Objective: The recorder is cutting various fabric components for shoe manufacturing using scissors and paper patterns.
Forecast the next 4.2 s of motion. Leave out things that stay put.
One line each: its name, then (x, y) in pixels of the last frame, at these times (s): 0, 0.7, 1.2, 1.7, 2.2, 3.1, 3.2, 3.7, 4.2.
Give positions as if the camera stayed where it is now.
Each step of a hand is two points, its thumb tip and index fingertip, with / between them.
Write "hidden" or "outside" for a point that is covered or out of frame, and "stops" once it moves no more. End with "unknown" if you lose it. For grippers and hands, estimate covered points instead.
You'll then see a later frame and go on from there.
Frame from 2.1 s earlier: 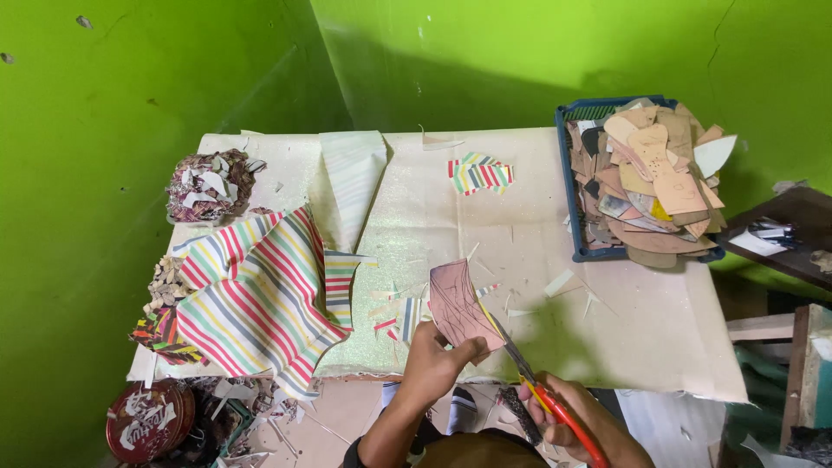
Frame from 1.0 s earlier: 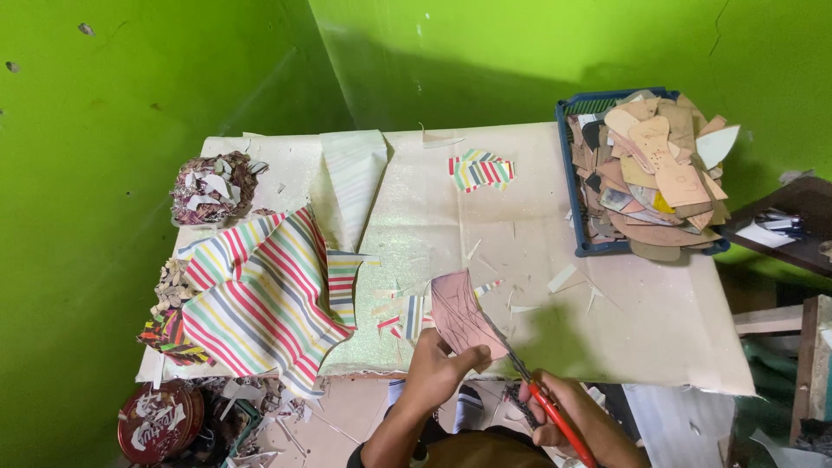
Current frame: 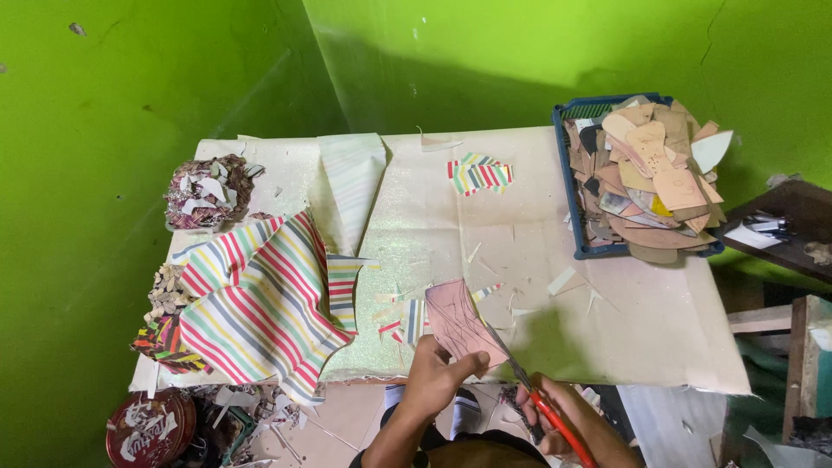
scissors with red and yellow handles: (528, 383) (524, 335) (484, 335) (454, 334) (449, 378) (425, 357) (425, 358) (434, 362) (426, 362)
pink paper pattern with striped fabric piece: (462, 326) (449, 317) (427, 313) (402, 309) (357, 285) (371, 299) stops
left hand: (483, 358)/(481, 360) (463, 347)/(470, 339) (419, 302)/(430, 303) (389, 294)/(399, 292) (347, 269)/(359, 265) (365, 282)/(373, 286) stops
right hand: (533, 393)/(524, 403) (484, 355)/(496, 342) (447, 346)/(463, 341) (420, 345)/(433, 342) (447, 414)/(443, 395) (404, 391)/(419, 368) (399, 395)/(419, 370) (429, 375)/(423, 379) (410, 386)/(418, 386)

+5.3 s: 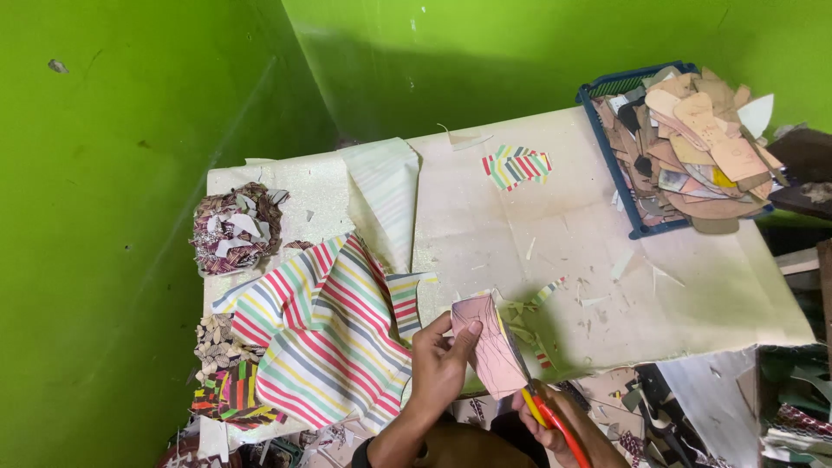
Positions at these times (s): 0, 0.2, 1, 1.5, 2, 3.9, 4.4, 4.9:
scissors with red and yellow handles: (529, 385) (528, 383) (529, 383) (526, 385) (528, 387) hidden hidden (591, 346)
pink paper pattern with striped fabric piece: (489, 344) (487, 345) (487, 344) (488, 348) (492, 349) (514, 338) (554, 326) (582, 329)
left hand: (477, 327)/(482, 323) (475, 326)/(482, 321) (475, 325)/(480, 321) (476, 329)/(483, 325) (482, 329)/(489, 327) (504, 317)/(510, 314) (543, 308)/(548, 304) (567, 310)/(570, 306)
right hand: (554, 435)/(515, 406) (552, 437)/(519, 408) (554, 442)/(522, 408) (535, 438)/(522, 410) (534, 434)/(511, 397) unknown

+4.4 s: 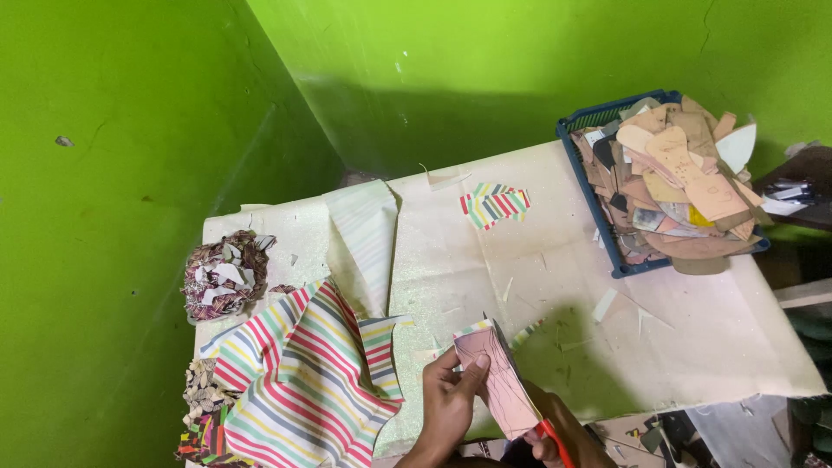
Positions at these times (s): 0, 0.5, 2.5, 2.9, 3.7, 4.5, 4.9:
scissors with red and yellow handles: hidden (554, 395) hidden (611, 457) stops
pink paper pattern with striped fabric piece: (497, 380) (527, 382) (570, 413) (570, 421) (574, 434) (575, 442) (575, 444)
left hand: (484, 359)/(492, 355) (510, 362)/(517, 356) (550, 385)/(548, 374) (550, 391)/(548, 379) (556, 404)/(553, 391) (557, 413)/(555, 400) (556, 412)/(554, 399)

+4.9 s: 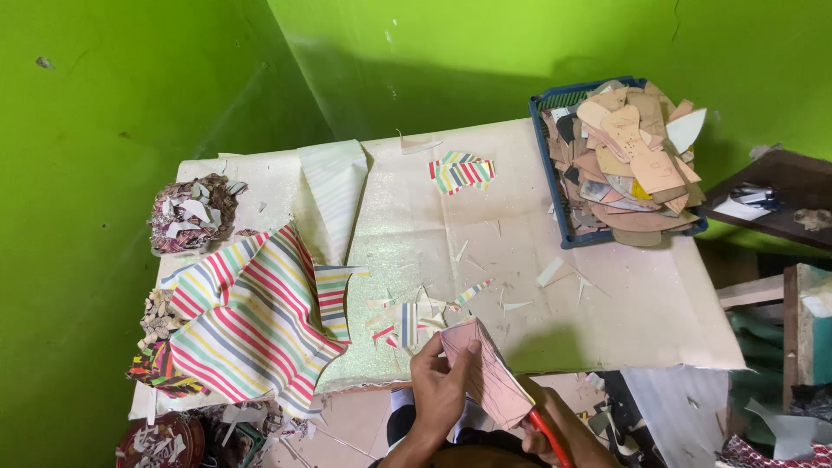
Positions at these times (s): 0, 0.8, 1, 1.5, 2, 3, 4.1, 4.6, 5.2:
scissors with red and yellow handles: (528, 400) (524, 399) (524, 398) (519, 388) (506, 378) (514, 354) (498, 361) (502, 364) (496, 368)
pink paper pattern with striped fabric piece: (486, 373) (488, 379) (489, 378) (487, 372) (485, 367) (469, 351) (476, 367) stops
left hand: (473, 344)/(475, 335) (477, 348)/(480, 338) (477, 347)/(481, 336) (477, 343)/(480, 335) (475, 335)/(479, 328) (457, 319)/(457, 307) (467, 335)/(464, 324) stops
right hand: (517, 441)/(511, 395) (513, 434)/(498, 393) (522, 436)/(506, 385) (521, 431)/(510, 377) (523, 390)/(509, 372) (515, 403)/(508, 355) (483, 429)/(514, 341) (481, 421)/(512, 349) (484, 422)/(501, 355)

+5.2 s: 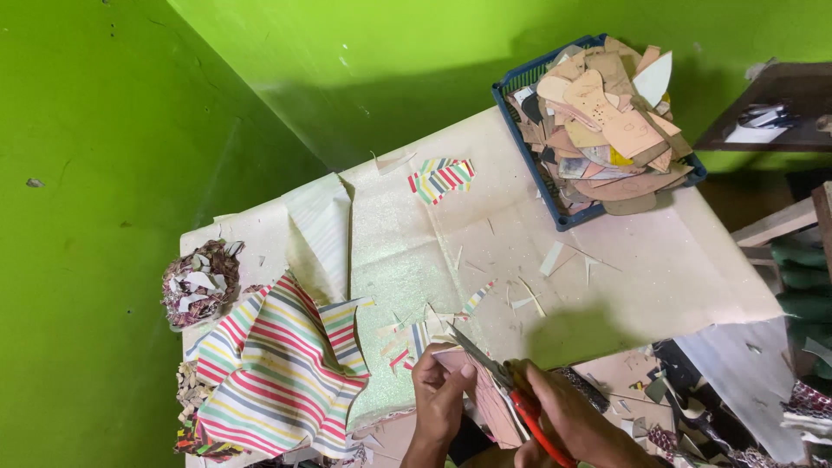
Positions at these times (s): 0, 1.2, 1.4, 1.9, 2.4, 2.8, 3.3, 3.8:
scissors with red and yellow handles: (508, 386) (443, 383) (418, 387) (437, 355) (453, 319) (449, 322) (389, 320) (389, 320)
pink paper pattern with striped fabric piece: (482, 396) (409, 387) (388, 391) (336, 382) (315, 364) (321, 361) (336, 388) (377, 399)
left hand: (468, 366)/(465, 351) (407, 359)/(404, 347) (385, 364)/(384, 351) (330, 357)/(331, 342) (299, 345)/(304, 332) (303, 341)/(310, 324) (332, 344)/(330, 329) (371, 362)/(363, 342)
right hand: (505, 448)/(513, 369) (425, 454)/(472, 360) (387, 457)/(440, 364) (415, 397)/(439, 373) (455, 343)/(469, 321) (454, 346)/(469, 327) (388, 334)/(383, 327) (410, 359)/(406, 342)

